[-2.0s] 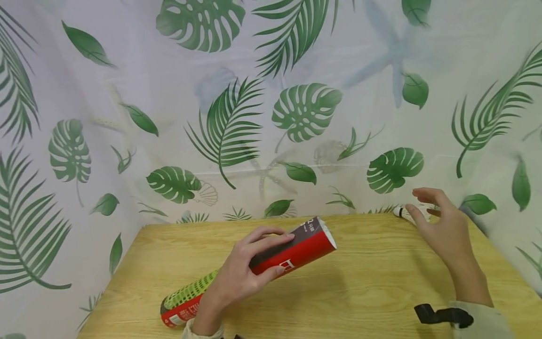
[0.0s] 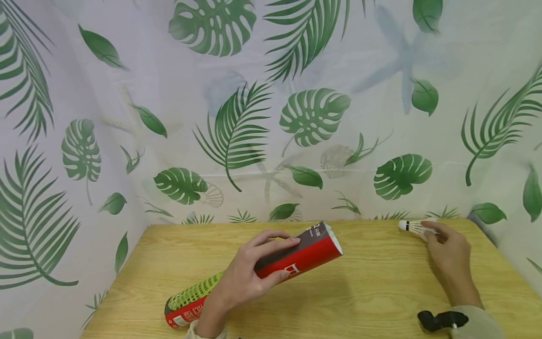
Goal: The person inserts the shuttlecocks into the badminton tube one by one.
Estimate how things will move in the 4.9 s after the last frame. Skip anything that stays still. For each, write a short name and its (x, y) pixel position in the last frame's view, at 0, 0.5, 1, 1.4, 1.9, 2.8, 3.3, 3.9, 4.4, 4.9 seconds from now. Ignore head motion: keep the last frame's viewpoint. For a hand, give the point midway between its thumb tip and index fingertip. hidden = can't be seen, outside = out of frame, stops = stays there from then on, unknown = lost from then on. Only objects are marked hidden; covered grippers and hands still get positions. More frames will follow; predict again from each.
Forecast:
white feather shuttlecock: (416, 228) (417, 229) (419, 226) (417, 218) (412, 214) (389, 212) (365, 218) (349, 222) (338, 227) (336, 229)
right hand: (420, 222) (423, 223) (428, 220) (425, 213) (422, 208) (402, 208) (381, 215) (361, 222) (346, 228) (340, 230)

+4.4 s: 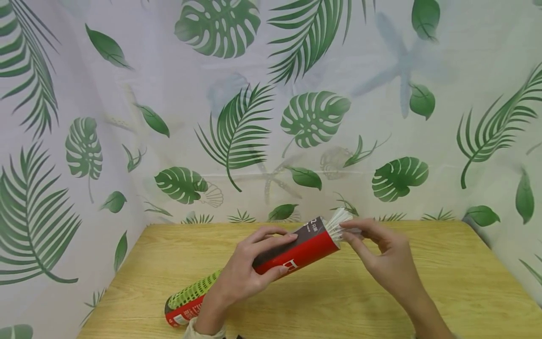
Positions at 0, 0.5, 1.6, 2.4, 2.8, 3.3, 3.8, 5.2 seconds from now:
red and green badminton tube: (252, 272) (253, 272) (254, 271) (254, 272) (256, 273) (257, 281) (253, 286) (263, 297)
left hand: (299, 245) (300, 246) (301, 248) (303, 250) (305, 251) (309, 252) (310, 254) (321, 267)
right hand: (346, 228) (340, 230) (336, 233) (337, 231) (335, 233) (337, 231) (334, 236) (362, 238)

